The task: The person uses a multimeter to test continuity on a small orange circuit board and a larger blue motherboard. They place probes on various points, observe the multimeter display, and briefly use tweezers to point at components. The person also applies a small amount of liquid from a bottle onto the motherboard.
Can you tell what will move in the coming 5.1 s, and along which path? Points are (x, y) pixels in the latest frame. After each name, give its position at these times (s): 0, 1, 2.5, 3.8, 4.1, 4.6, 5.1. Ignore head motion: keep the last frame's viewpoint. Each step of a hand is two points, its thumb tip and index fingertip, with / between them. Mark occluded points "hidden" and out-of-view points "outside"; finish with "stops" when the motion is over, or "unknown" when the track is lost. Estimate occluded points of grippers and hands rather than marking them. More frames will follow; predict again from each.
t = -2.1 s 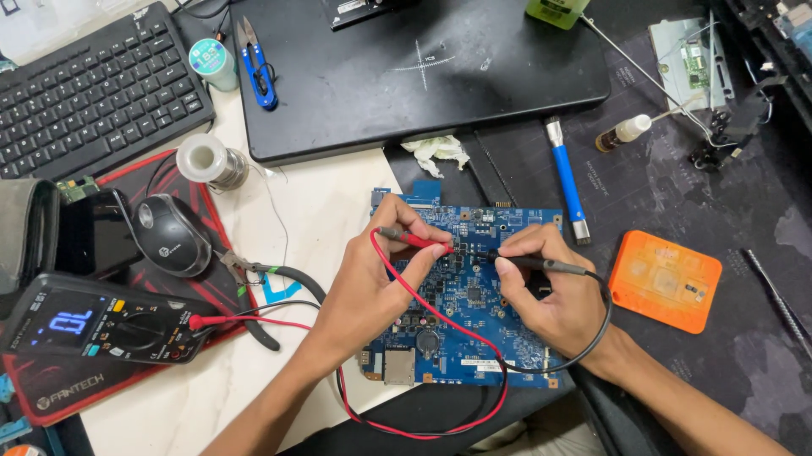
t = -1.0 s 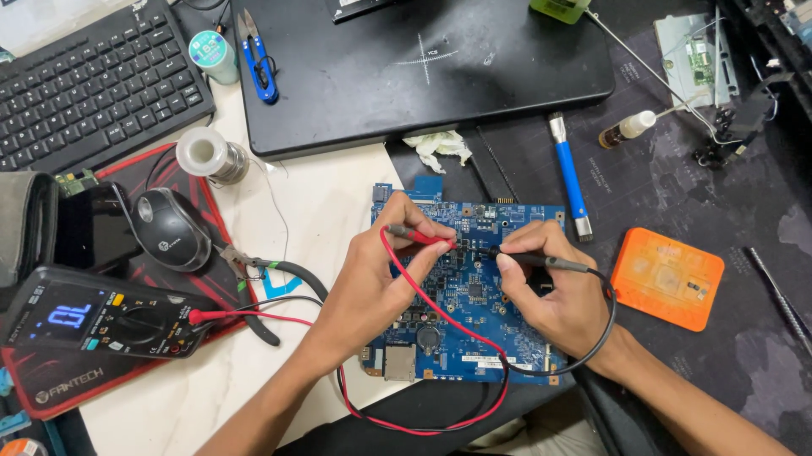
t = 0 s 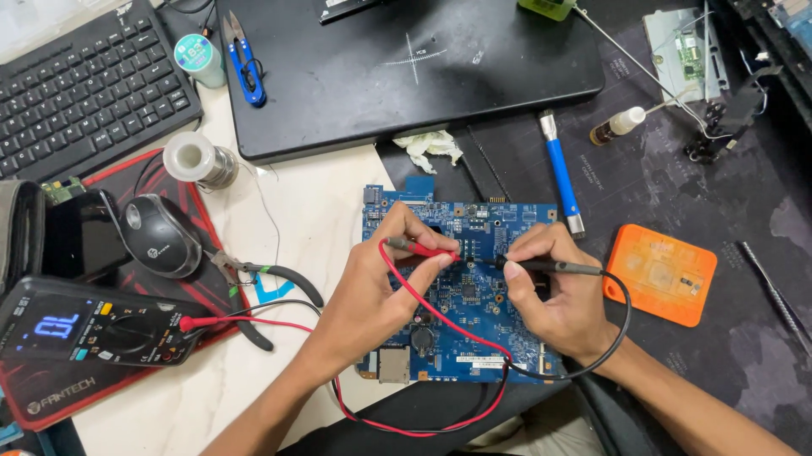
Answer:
red multimeter probe: (422, 251) (426, 252) (389, 220) (359, 161) (331, 183) (359, 184) (359, 184)
black multimeter probe: (546, 266) (545, 264) (434, 213) (378, 163) (344, 180) (347, 160) (347, 160)
small bottle of amber liquid with white nozzle: (617, 125) (617, 125) (617, 125) (617, 125) (617, 125) (617, 125) (641, 152)
left hand: (446, 256)/(429, 249) (452, 260)/(434, 250) (406, 238)/(419, 238) (235, 197)/(231, 183) (262, 195)/(244, 165) (448, 279)/(456, 253) (418, 240)/(426, 222)
right hand: (507, 265)/(517, 257) (505, 265)/(516, 257) (411, 223)/(412, 207) (394, 181)/(373, 157) (368, 190)/(328, 180) (630, 148)/(680, 120) (617, 166)/(653, 144)

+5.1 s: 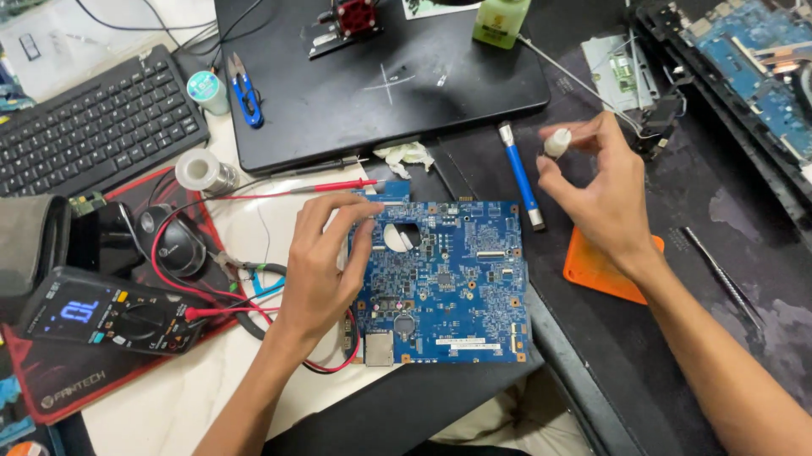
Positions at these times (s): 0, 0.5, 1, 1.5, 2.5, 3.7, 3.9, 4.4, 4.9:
small bottle of amber liquid with white nozzle: (556, 146) (466, 209) (472, 233) (468, 232) (467, 232) (455, 234) stops
left hand: (370, 228)/(375, 210) (358, 224)/(358, 201) stops
right hand: (538, 159)/(565, 139) (475, 219)/(470, 193) (479, 246)/(481, 219) (476, 245)/(479, 219) (473, 246)/(476, 222) (459, 251)/(464, 222) stops

